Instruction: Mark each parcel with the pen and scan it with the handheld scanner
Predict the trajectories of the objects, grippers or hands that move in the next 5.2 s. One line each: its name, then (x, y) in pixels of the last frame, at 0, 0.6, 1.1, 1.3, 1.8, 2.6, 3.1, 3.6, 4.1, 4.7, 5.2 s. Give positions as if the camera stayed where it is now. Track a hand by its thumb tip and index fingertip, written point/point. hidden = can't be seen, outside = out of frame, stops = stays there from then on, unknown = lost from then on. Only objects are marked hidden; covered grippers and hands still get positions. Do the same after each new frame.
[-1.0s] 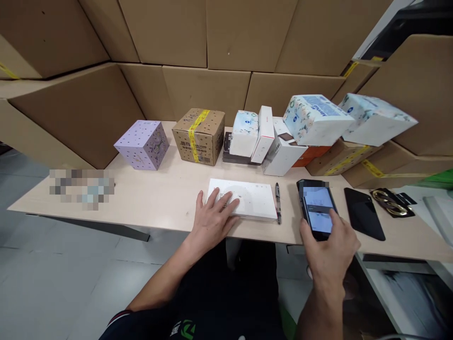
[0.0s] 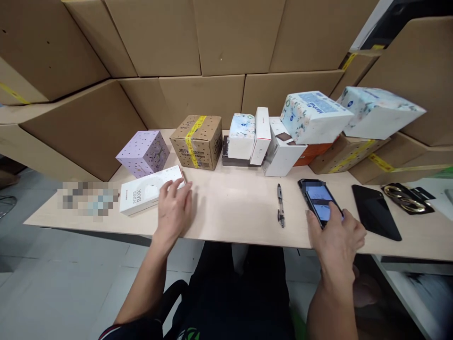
brown patterned parcel with yellow tape: (197, 141) (202, 140) (204, 140) (231, 194) (232, 194) (246, 195) (252, 198) (249, 199) (251, 196) (252, 195) (245, 193)
pen: (280, 205) (280, 205) (280, 205) (280, 205) (280, 205) hidden hidden hidden hidden (375, 217) (318, 190)
left hand: (189, 194)/(192, 184) (213, 147)/(195, 128) (204, 180)/(181, 134) (212, 229)/(212, 183) (193, 210)/(193, 182) (198, 220)/(208, 191) (213, 228)/(209, 201) (209, 234)/(196, 218) (244, 230)/(250, 216) (263, 224)/(260, 208) (268, 223)/(256, 210)
right hand: (309, 211)/(330, 202) (320, 212)/(337, 205) (335, 217)/(345, 209) (332, 220)/(336, 212) (282, 207)/(270, 189) (300, 237)/(278, 213) (284, 226)/(277, 209) (297, 214)/(293, 207) (285, 209)/(277, 196) (389, 211)/(371, 205) (280, 181)/(271, 189)

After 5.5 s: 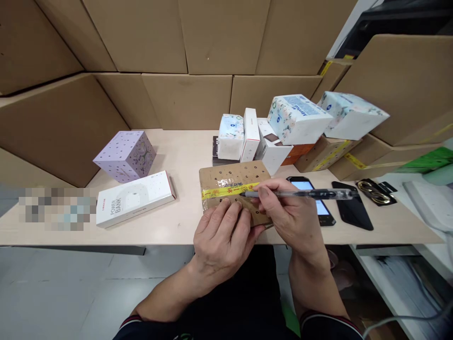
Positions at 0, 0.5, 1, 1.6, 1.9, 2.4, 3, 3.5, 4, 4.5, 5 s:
black handheld scanner: (311, 200) (311, 200) (311, 200) (311, 200) (311, 200) (311, 200) (308, 201) (300, 197) (261, 206) stops
brown patterned parcel with yellow tape: (236, 195) (236, 195) (237, 195) (240, 194) (236, 189) (236, 186) (236, 188) (237, 189) (228, 190) stops
pen: (299, 194) (292, 194) (293, 194) (290, 204) (281, 208) (268, 214) stops
left hand: (262, 225)/(249, 212) (262, 225)/(250, 211) (261, 225)/(250, 211) (254, 219)/(245, 205) (246, 209)/(240, 196) (246, 209)/(239, 196) (248, 210)/(240, 196) (243, 211)/(241, 196) (242, 209)/(238, 186) stops
right hand: (260, 189)/(256, 194) (256, 189)/(253, 195) (256, 189)/(251, 196) (281, 202)/(276, 186) (274, 206)/(263, 192) (297, 202)/(321, 189) (299, 209)/(322, 197) (282, 216)/(315, 192) (256, 217)/(289, 191) stops

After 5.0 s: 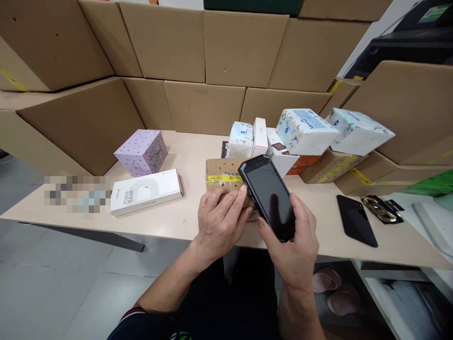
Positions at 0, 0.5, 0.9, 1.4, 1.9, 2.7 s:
black handheld scanner: (268, 197) (268, 198) (269, 199) (303, 201) (345, 221) (326, 215)
brown patterned parcel with yellow tape: (236, 188) (236, 188) (235, 188) (242, 188) (242, 188) (225, 187)
left hand: (247, 207)/(249, 186) (247, 206)/(247, 187) (248, 206)/(246, 186) (248, 206)/(245, 187) (247, 206)/(247, 190) (228, 210)/(231, 196)
right hand: (260, 218)/(292, 192) (259, 216)/(293, 192) (260, 218)/(294, 193) (286, 219)/(331, 203) (326, 228)/(365, 224) (315, 222)/(337, 219)

